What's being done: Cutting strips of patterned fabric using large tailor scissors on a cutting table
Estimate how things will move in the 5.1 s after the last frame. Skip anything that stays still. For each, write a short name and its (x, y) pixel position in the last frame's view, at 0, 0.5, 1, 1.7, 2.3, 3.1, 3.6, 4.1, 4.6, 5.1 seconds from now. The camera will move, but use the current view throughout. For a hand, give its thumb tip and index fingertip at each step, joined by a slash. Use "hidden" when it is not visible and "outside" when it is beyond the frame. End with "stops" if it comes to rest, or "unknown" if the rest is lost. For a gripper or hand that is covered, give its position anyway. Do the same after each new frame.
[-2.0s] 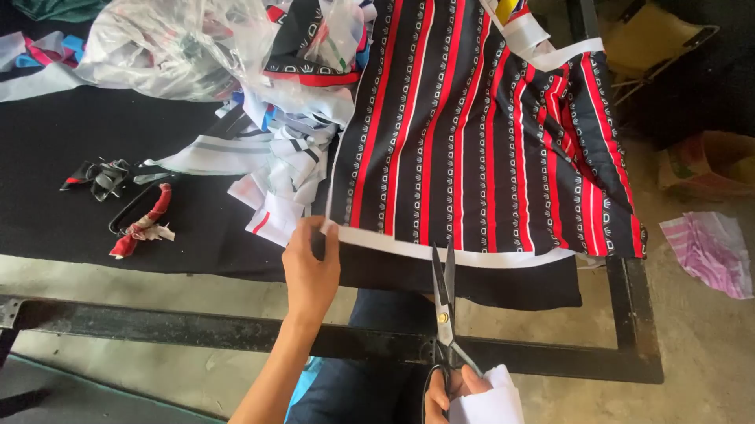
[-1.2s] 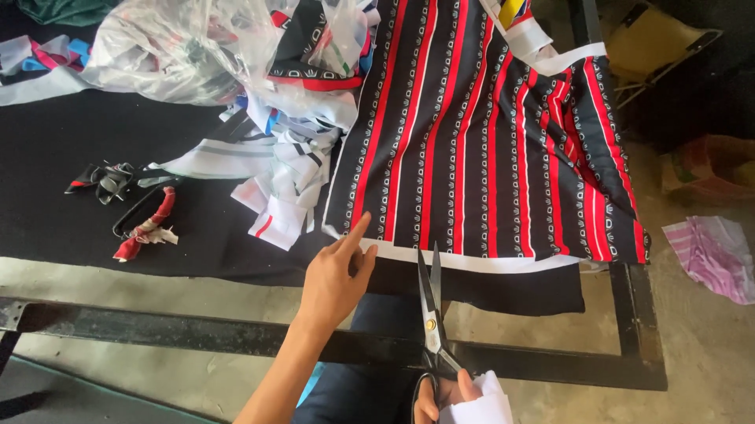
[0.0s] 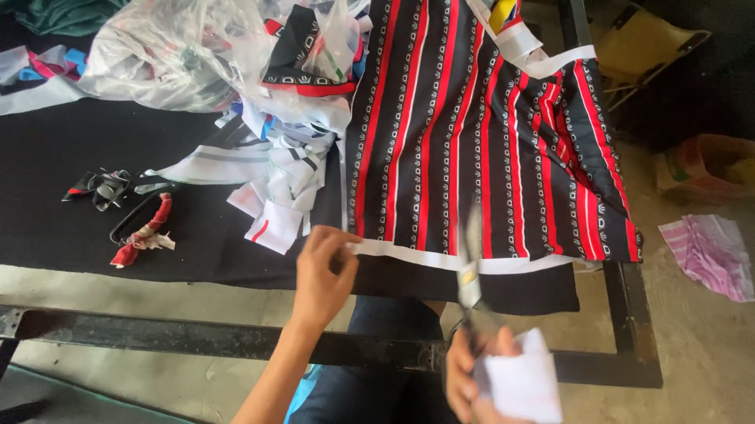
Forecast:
large tailor scissors: (470, 283) (513, 229) (514, 228) (511, 224) (504, 222) (502, 223) (495, 222) stops
clear plastic bag of scraps: (210, 57) (210, 57) (196, 44) (191, 37) (220, 34) (185, 25) (218, 57) stops
short patterned fabric strip: (295, 68) (295, 68) (304, 54) (249, 82) (257, 94) (329, 75) (428, 220) (437, 227) (406, 231) (406, 226)
left hand: (348, 249)/(362, 244) (334, 246)/(335, 226) (306, 37)/(283, 39) (200, 77)/(182, 42) (198, 39)/(204, 33) (313, 6)/(291, 30) (389, 187)/(425, 146) (418, 228)/(424, 213) (377, 198)/(360, 231) (396, 212)/(399, 206)
right hand: (505, 334)/(470, 368) (512, 249)/(480, 277) (504, 250)/(478, 276) (497, 247)/(476, 273) (487, 247)/(471, 274) (488, 249)/(472, 272) (489, 249)/(461, 263) (472, 253)/(447, 258) (479, 248)/(461, 265) (474, 259)/(453, 262)

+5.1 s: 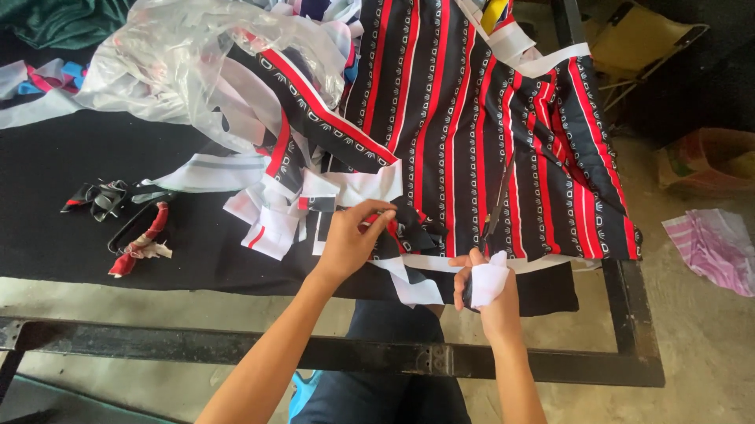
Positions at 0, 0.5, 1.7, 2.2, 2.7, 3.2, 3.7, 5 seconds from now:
large tailor scissors: (490, 223) (490, 223) (517, 218) (506, 217) (501, 218) (506, 219) (497, 224) (618, 271)
short patterned fabric strip: (403, 230) (383, 231) (393, 247) (403, 244) (376, 206) (400, 247) (412, 266) (385, 224)
left hand: (394, 215)/(396, 209) (380, 197)/(390, 222) (401, 238)/(411, 227) (402, 239)/(401, 223) (353, 181)/(386, 181) (412, 244)/(404, 233) (428, 263)/(417, 246) (308, 214)/(326, 173)
right hand: (473, 260)/(453, 264) (483, 259)/(454, 260) (504, 263)/(463, 251) (491, 268)/(454, 256) (487, 268)/(451, 257) (479, 278)/(445, 260) (470, 281)/(450, 282) (578, 270)/(556, 256)

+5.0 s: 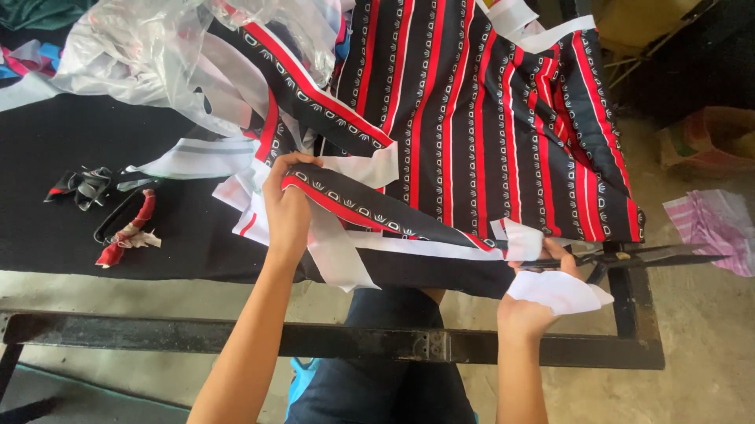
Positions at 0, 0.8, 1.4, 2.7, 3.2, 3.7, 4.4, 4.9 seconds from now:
large tailor scissors: (619, 258) (497, 208) (503, 210) (513, 213) (515, 216) (511, 211) (511, 212) (538, 198)
clear plastic bag of scraps: (183, 52) (183, 52) (183, 52) (134, 44) (145, 58) (145, 58) (163, 52) (169, 81)
short patterned fabric strip: (377, 212) (396, 255) (306, 324) hidden hidden hidden hidden hidden
long patterned fabric strip: (307, 99) (307, 99) (307, 99) (306, 123) (317, 127) (316, 125) (250, 142) (244, 141)
left hand: (297, 203)/(315, 159) (384, 259)/(408, 240) (278, 324)/(299, 324) (239, 76)/(229, 64) (337, 182)/(362, 157) (366, 191)/(387, 167) (195, 93)/(190, 67) (347, 221)/(350, 190)
right hand: (578, 257)/(555, 242) (470, 274)/(452, 255) (465, 261)/(451, 263) (484, 249)/(462, 257) (481, 246)/(464, 253) (479, 243)/(466, 248) (469, 250)/(462, 256) (501, 241)/(477, 235)

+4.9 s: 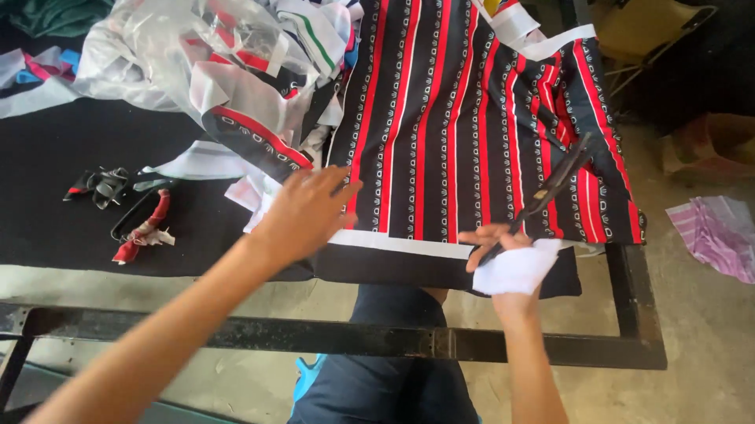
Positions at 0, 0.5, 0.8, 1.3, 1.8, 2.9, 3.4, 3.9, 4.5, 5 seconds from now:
large tailor scissors: (539, 198) (584, 176) (583, 188) (423, 324) (406, 348) (404, 311) stops
black and red striped fabric panel: (475, 133) (482, 139) (491, 143) (481, 142) (477, 147) (475, 150) (473, 151) stops
left hand: (355, 219)/(358, 188) (388, 255)/(385, 208) (399, 251)/(362, 218) (384, 241)/(369, 236) (381, 248)/(382, 250) (393, 254)/(370, 239) stops
right hand: (504, 240)/(480, 234) (586, 200)/(529, 206) (583, 221)/(534, 235) (447, 416)/outside (421, 397)/(433, 409) (390, 363)/(399, 398) (390, 364)/(408, 395) (411, 375)/(418, 397) (398, 361)/(403, 396) (409, 367)/(417, 396)

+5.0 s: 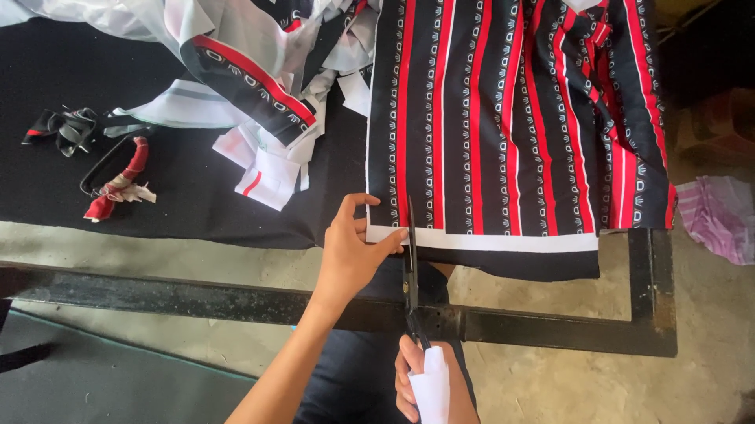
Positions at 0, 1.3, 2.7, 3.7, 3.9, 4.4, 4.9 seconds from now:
large tailor scissors: (409, 286) (410, 274) (409, 273) (411, 263) stops
left hand: (405, 233)/(379, 209) (404, 237)/(374, 207) (397, 200)/(379, 175) (399, 195)/(378, 182) (395, 199)/(379, 190) (397, 202)/(380, 199) (395, 203)/(379, 200)
right hand: (413, 345)/(420, 375) (441, 337)/(415, 354) (425, 327)/(417, 353) (411, 308)/(405, 349) (409, 308)/(405, 346) (410, 309)/(403, 345) (417, 317)/(412, 339)

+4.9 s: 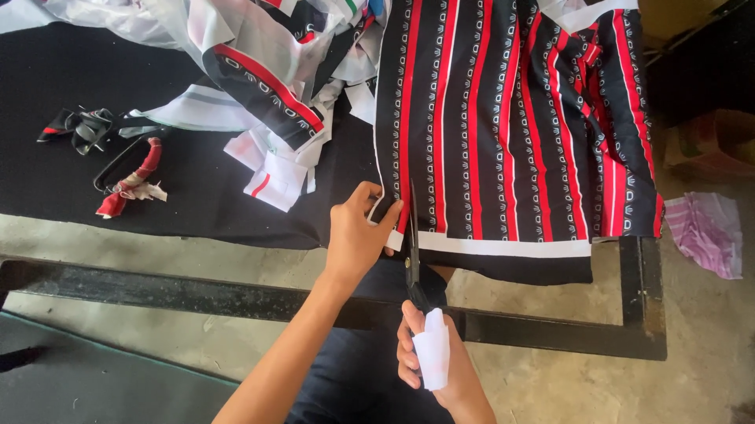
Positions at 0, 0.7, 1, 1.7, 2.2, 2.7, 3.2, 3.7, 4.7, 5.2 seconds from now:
large tailor scissors: (412, 263) (413, 251) (412, 249) (413, 239) (411, 242) (411, 242) (414, 238) stops
left hand: (400, 204)/(384, 201) (399, 204)/(382, 201) (400, 205)/(384, 199) (396, 204)/(381, 201) (396, 204)/(381, 200) (397, 168)/(361, 180) (396, 163)/(380, 166) (399, 167)/(387, 167) (400, 174)/(393, 170) (399, 175)/(391, 171)
right hand: (418, 314)/(413, 336) (416, 292)/(409, 333) (414, 294)/(408, 326) (410, 274)/(412, 319) (407, 281)/(411, 324) (409, 283)/(410, 317) (410, 273)/(411, 321) (410, 267)/(413, 313) (403, 274)/(403, 312) (405, 271)/(409, 309)

